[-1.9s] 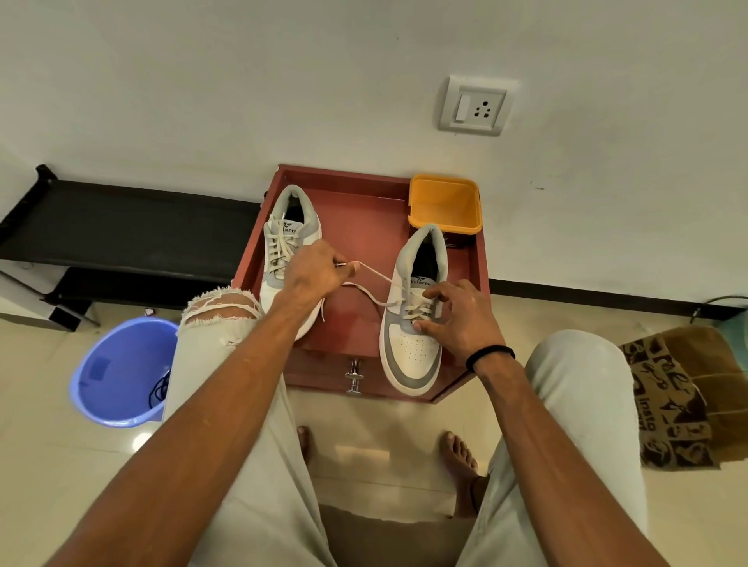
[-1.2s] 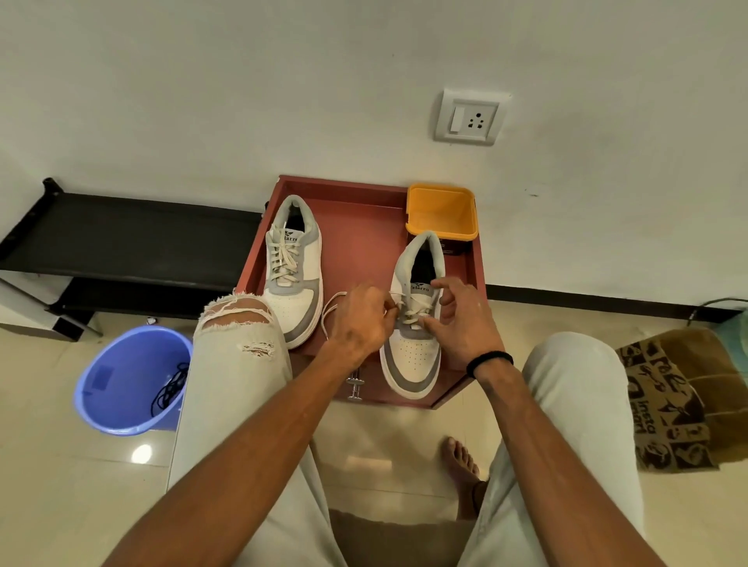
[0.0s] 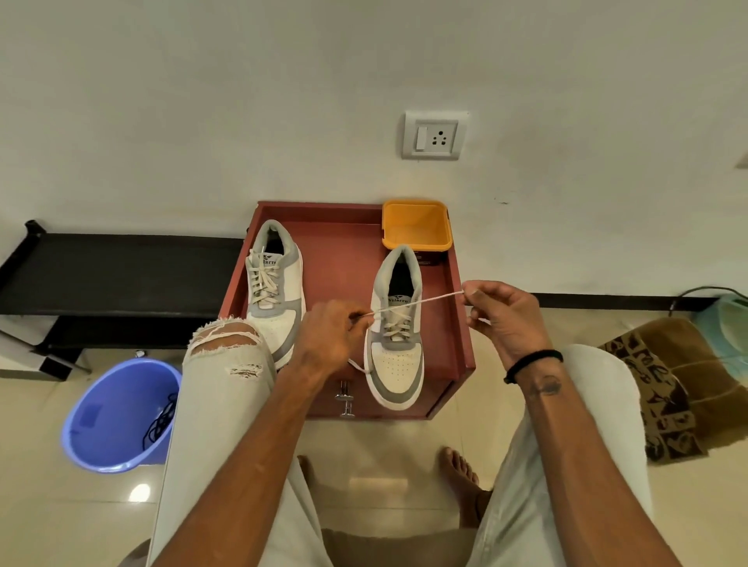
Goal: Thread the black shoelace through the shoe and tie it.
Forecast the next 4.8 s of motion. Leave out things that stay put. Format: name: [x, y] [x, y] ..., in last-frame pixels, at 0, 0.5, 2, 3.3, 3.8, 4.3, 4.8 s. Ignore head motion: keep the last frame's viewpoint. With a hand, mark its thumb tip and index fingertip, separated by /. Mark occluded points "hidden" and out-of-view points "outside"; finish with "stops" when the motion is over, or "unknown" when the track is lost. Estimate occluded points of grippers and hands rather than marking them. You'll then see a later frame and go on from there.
left hand: [376, 316]/[371, 310] [410, 293]/[410, 283] [400, 305]/[402, 287] [450, 234]/[449, 237] [389, 297]/[375, 297] [390, 299]/[384, 293] [383, 302]/[384, 304]
right hand: [467, 291]/[464, 289] [411, 290]/[417, 287] [426, 306]/[428, 289] [445, 232]/[444, 229] [419, 288]/[412, 278] [405, 298]/[400, 298] [392, 303]/[387, 303]

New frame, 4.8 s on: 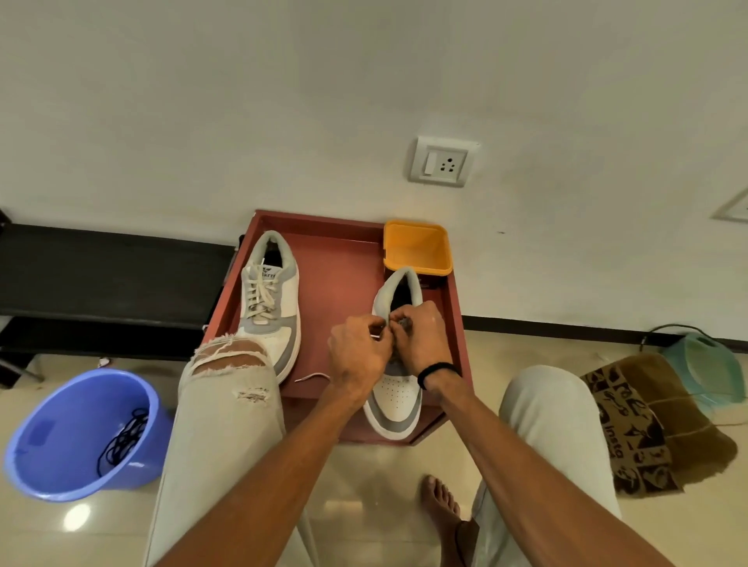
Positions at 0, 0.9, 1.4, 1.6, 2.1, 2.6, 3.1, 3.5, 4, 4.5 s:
off-white shoelace: [392, 336] [401, 335] [394, 336] [394, 336] [398, 339] [396, 331] [396, 331] [396, 332] [402, 334] [413, 334]
left hand: [390, 324]/[391, 326] [395, 324]/[393, 314] [386, 327]/[385, 313] [382, 325]/[384, 313] [385, 313]/[385, 321] [279, 259]/[301, 275] [307, 300]/[311, 300] [355, 397]/[357, 382] [370, 303]/[378, 300] [427, 246]/[428, 248]
right hand: [398, 325]/[392, 324] [409, 315]/[404, 301] [403, 317]/[401, 320] [403, 319]/[396, 321] [403, 320]/[404, 310] [394, 336]/[400, 313] [377, 363]/[366, 360] [376, 369]/[365, 354] [409, 326]/[410, 322] [444, 315]/[427, 292]

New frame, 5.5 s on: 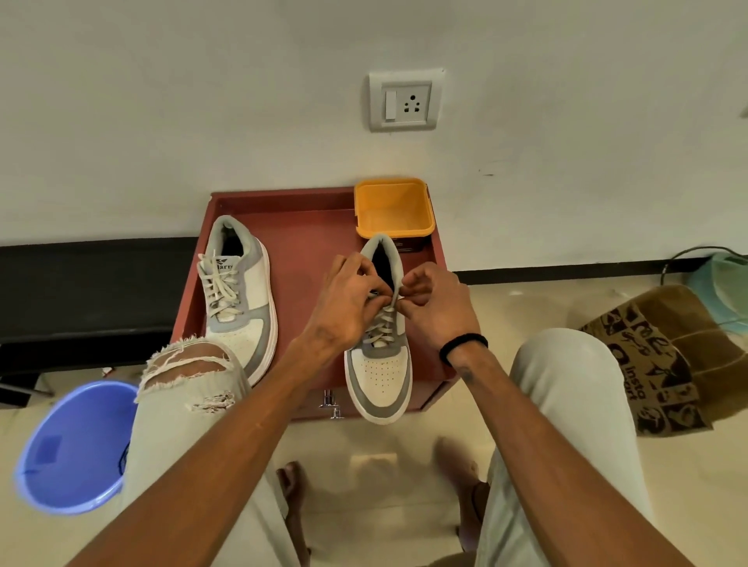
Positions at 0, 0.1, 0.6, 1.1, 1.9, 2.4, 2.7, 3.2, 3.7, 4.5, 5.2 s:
left hand: [383, 299]/[386, 291] [383, 300]/[387, 291] [388, 296]/[385, 289] [384, 289]/[382, 292] [359, 269]/[370, 286] [333, 271]/[340, 264] [343, 308]/[337, 305] [370, 311]/[359, 318] [351, 302]/[342, 291] [343, 301]/[342, 308] [326, 304]/[332, 311]
right hand: [399, 302]/[405, 285] [398, 301]/[403, 283] [399, 304]/[406, 283] [400, 302]/[402, 285] [417, 274]/[425, 264] [473, 185]/[487, 167] [465, 251]/[486, 231] [373, 313]/[390, 305] [378, 265]/[371, 257] [364, 287]/[373, 287] [422, 280]/[421, 286]

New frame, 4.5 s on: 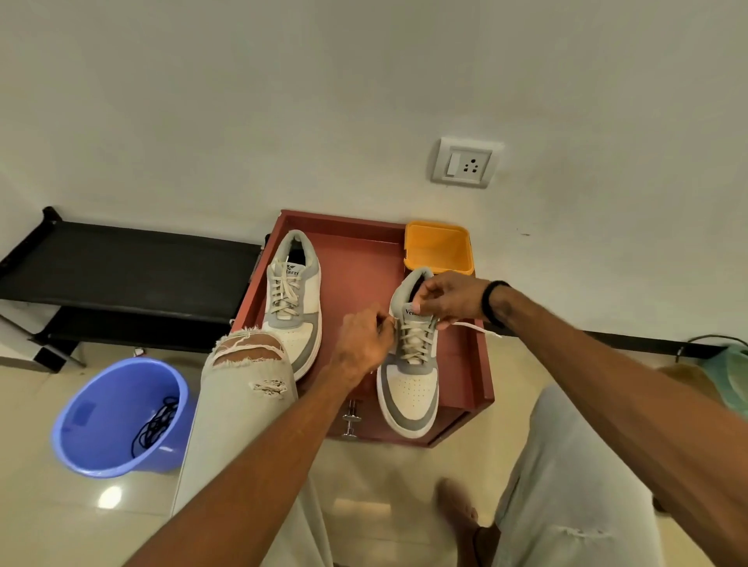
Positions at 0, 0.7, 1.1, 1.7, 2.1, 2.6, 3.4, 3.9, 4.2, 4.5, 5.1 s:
left hand: [392, 317]/[389, 324] [376, 318]/[379, 325] [388, 277]/[390, 279] [427, 276]/[438, 289] [430, 294]/[420, 332] [393, 279]/[399, 285] [386, 307]/[382, 311] [404, 321]/[398, 321] [397, 316]/[391, 319] [393, 319]/[385, 324] [413, 322]/[413, 315]
right hand: [413, 308]/[419, 311] [463, 312]/[460, 317] [459, 280]/[458, 271] [432, 299]/[426, 305] [445, 318]/[435, 314] [439, 311]/[440, 306] [475, 340]/[471, 339] [436, 335]/[436, 324] [445, 328]/[442, 329] [458, 332]/[450, 333] [433, 328]/[434, 323]

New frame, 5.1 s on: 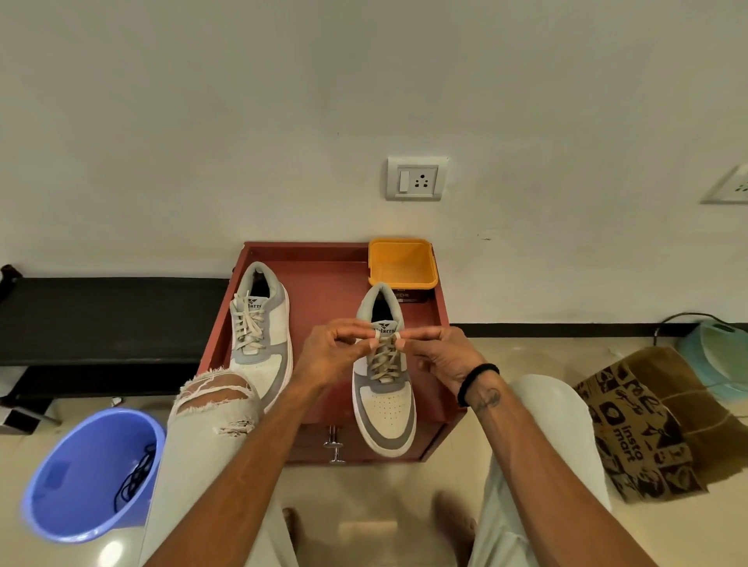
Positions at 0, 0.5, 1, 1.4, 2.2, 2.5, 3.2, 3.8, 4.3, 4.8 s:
left hand: [375, 343]/[375, 336] [375, 326]/[377, 321] [375, 335]/[381, 327] [380, 337]/[373, 320] [377, 335]/[377, 314] [380, 331]/[369, 311] [380, 330]/[371, 317] [381, 335]/[369, 324] [373, 324]/[356, 317] [362, 328]/[346, 322]
right hand: [395, 347]/[397, 341] [390, 323]/[390, 320] [393, 329]/[391, 326] [387, 332]/[382, 324] [390, 340]/[380, 336] [389, 335]/[383, 331] [386, 339]/[392, 341] [380, 344]/[386, 342] [392, 353]/[394, 351] [392, 360]/[399, 363]

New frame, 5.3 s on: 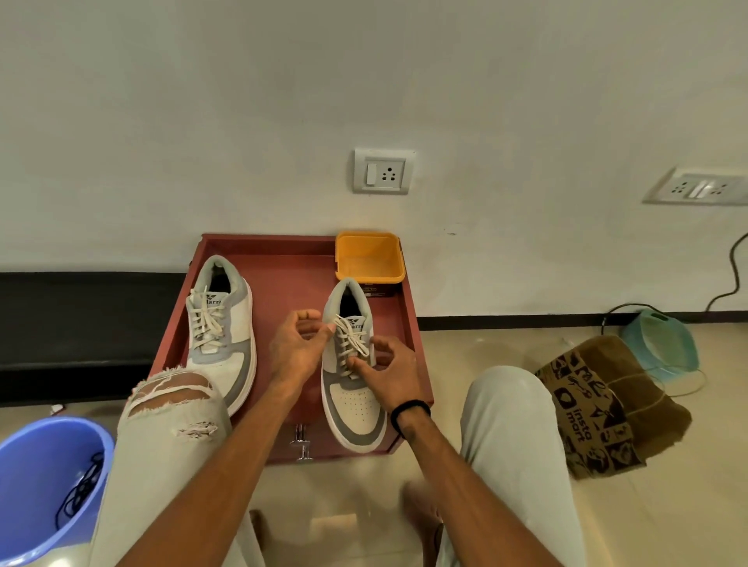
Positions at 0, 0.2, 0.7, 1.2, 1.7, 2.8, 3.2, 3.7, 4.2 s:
white and grey sneaker: [352, 366] [347, 369] [335, 370] [329, 368] [329, 368] [329, 368] [336, 369] [317, 371] [294, 383]
white and grey sneaker: [220, 332] [220, 332] [220, 332] [217, 340] [220, 334] [399, 308] [400, 350] [368, 363] [351, 366]
left hand: [333, 323]/[318, 316] [327, 337]/[321, 330] [335, 352]/[312, 333] [206, 353]/[185, 348] [201, 336]/[194, 333] [375, 346]/[373, 313] [349, 373]/[316, 338] [328, 388]/[288, 355] [276, 311]/[309, 277]
right hand: [346, 359]/[371, 339] [347, 366]/[366, 344] [336, 354]/[354, 336] [240, 346]/[253, 332] [218, 370]/[249, 335] [376, 314]/[419, 286] [386, 354]/[425, 332] [350, 368]/[391, 340] [315, 365]/[361, 333]

